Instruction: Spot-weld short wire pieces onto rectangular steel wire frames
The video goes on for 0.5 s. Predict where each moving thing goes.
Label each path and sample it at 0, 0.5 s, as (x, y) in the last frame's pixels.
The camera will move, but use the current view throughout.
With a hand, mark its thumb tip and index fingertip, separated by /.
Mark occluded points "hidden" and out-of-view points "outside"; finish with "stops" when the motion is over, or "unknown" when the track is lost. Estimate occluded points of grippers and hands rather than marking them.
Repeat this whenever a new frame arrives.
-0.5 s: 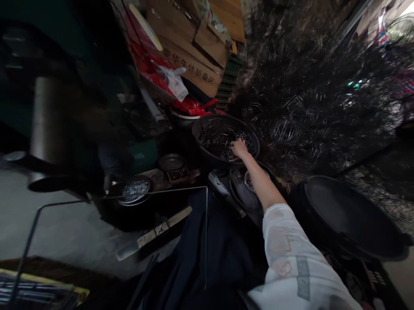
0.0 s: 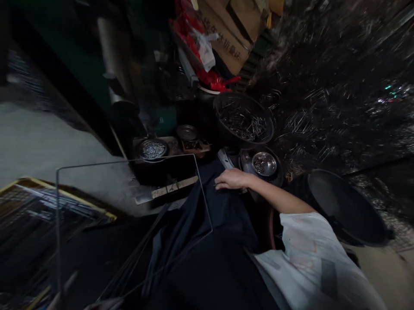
short wire piece: (217, 184) (228, 180)
right hand: (217, 186)/(220, 186) (235, 179)/(236, 182)

